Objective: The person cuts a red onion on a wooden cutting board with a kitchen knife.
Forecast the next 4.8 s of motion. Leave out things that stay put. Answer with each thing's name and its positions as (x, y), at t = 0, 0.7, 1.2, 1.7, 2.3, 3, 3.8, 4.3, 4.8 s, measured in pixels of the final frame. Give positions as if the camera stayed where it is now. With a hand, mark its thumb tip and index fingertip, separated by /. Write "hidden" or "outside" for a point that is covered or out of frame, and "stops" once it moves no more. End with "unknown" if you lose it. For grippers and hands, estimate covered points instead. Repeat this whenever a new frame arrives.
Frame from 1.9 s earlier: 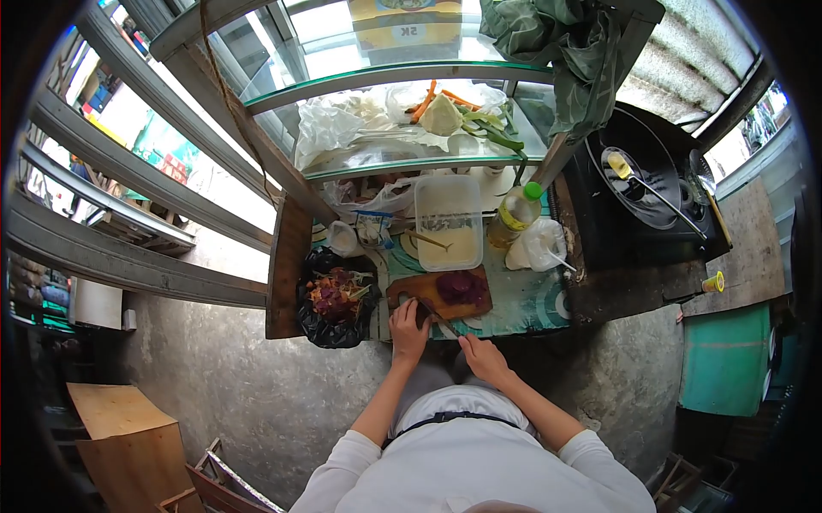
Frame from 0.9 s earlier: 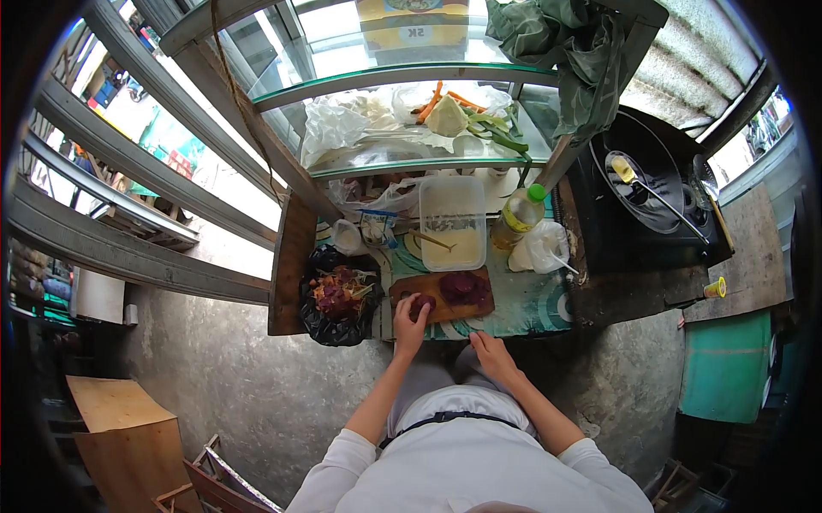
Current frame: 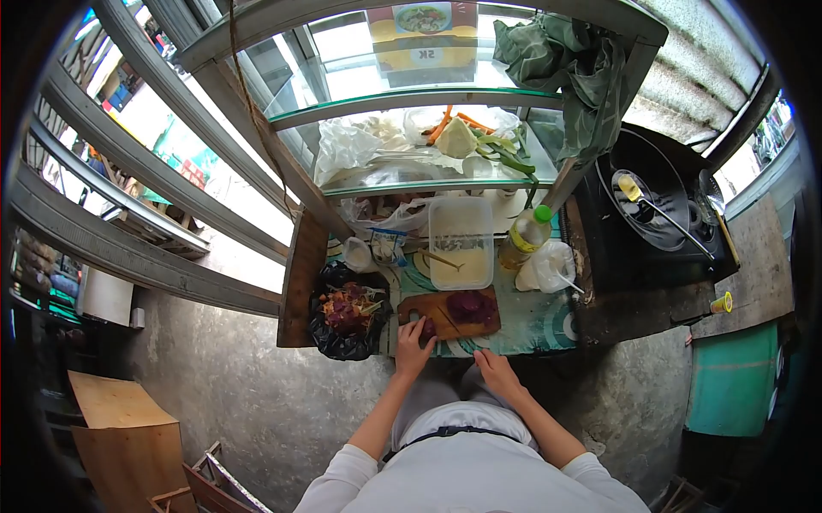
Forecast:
right hand: (478, 353)/(479, 363) (470, 359)/(471, 370) (468, 359)/(474, 365) (466, 357)/(472, 361) (466, 357)/(475, 362) (463, 353)/(471, 361) (459, 349)/(466, 360) (454, 343)/(459, 351) (462, 347)/(466, 356)

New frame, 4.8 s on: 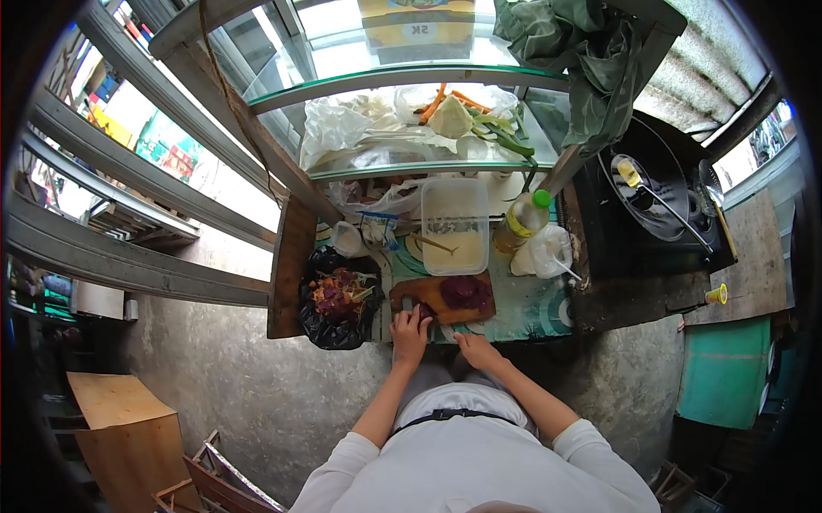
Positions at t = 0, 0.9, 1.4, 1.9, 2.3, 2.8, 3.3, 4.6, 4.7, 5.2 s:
kitchen knife: (443, 327) (465, 327) (456, 335) (449, 336) (450, 333) (447, 333) stops
right hand: (457, 335)/(460, 343) (477, 338)/(480, 356) (469, 344)/(473, 354) (468, 343)/(469, 354) (465, 347)/(469, 354) (465, 349)/(469, 357) (464, 349)/(470, 357) (457, 339)/(465, 350) (457, 337)/(467, 349) (455, 332)/(462, 342)

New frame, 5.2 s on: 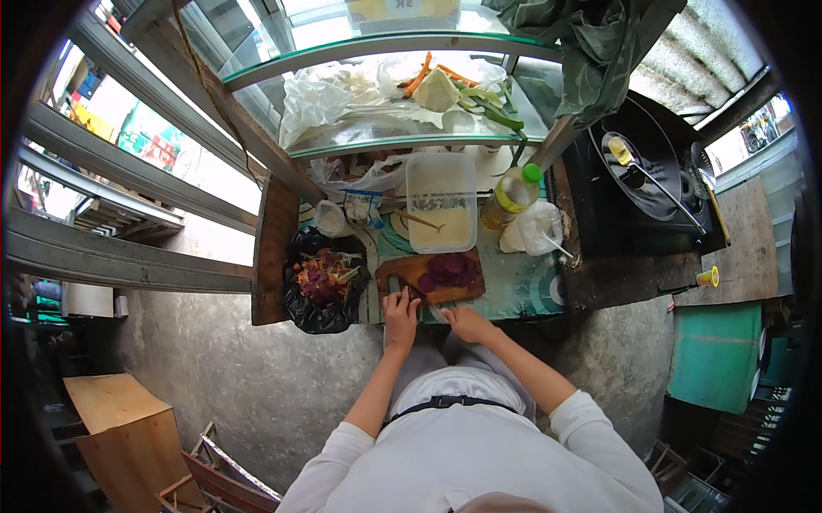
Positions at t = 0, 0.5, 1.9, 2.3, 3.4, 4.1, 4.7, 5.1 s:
kitchen knife: (433, 308) (452, 303) (436, 313) (435, 313) (431, 309) (431, 308) (438, 316) (437, 315)
right hand: (444, 312)/(452, 322) (460, 312)/(463, 326) (453, 327)/(456, 334) (452, 327)/(460, 337) (445, 318)/(457, 332) (440, 317)/(450, 324) (449, 325)/(454, 334) (451, 326)/(456, 336)

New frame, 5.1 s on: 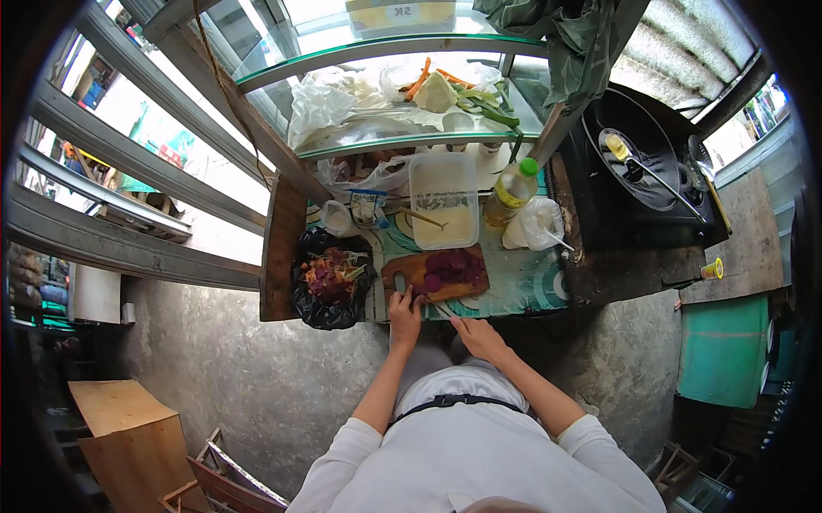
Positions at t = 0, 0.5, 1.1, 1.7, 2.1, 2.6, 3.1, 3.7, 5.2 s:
right hand: (456, 319)/(461, 330) (454, 320)/(461, 330) (454, 320)/(461, 331) (452, 317)/(460, 330) (450, 314)/(459, 328) (445, 310)/(458, 326) (443, 306)/(453, 320) (456, 307)/(464, 321) (447, 311)/(459, 327)

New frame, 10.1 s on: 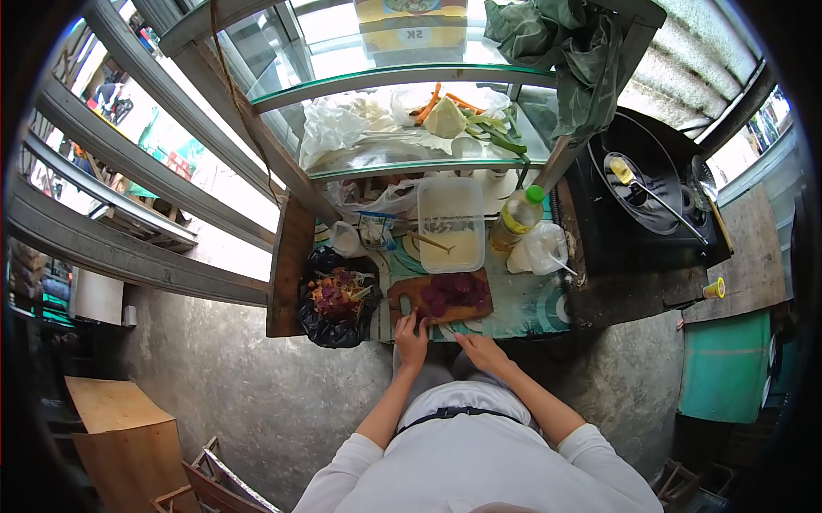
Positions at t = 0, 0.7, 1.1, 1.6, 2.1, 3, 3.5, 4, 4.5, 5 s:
kitchen knife: (446, 330) (441, 329) (440, 328) (442, 328) (465, 324) (471, 334) (473, 334) (470, 334) (464, 331) (462, 332)
red onion chunk: (421, 318) (422, 320) (421, 320) (423, 318) (417, 311) (409, 306) (413, 305) (319, 301) hidden hidden
left hand: (424, 320)/(415, 308) (421, 323)/(416, 315) (419, 323)/(416, 316) (425, 320)/(421, 314) (434, 318)/(419, 303) (423, 319)/(416, 304) (425, 318)/(424, 313) (324, 292)/(319, 292) (417, 318)/(417, 299) (428, 320)/(421, 305)
right hand: (457, 335)/(463, 346) (453, 338)/(463, 350) (452, 338)/(463, 350) (454, 336)/(466, 348) (469, 329)/(473, 342) (478, 340)/(482, 350) (480, 340)/(484, 350) (477, 341)/(482, 350) (470, 338)/(477, 351) (467, 339)/(474, 354)

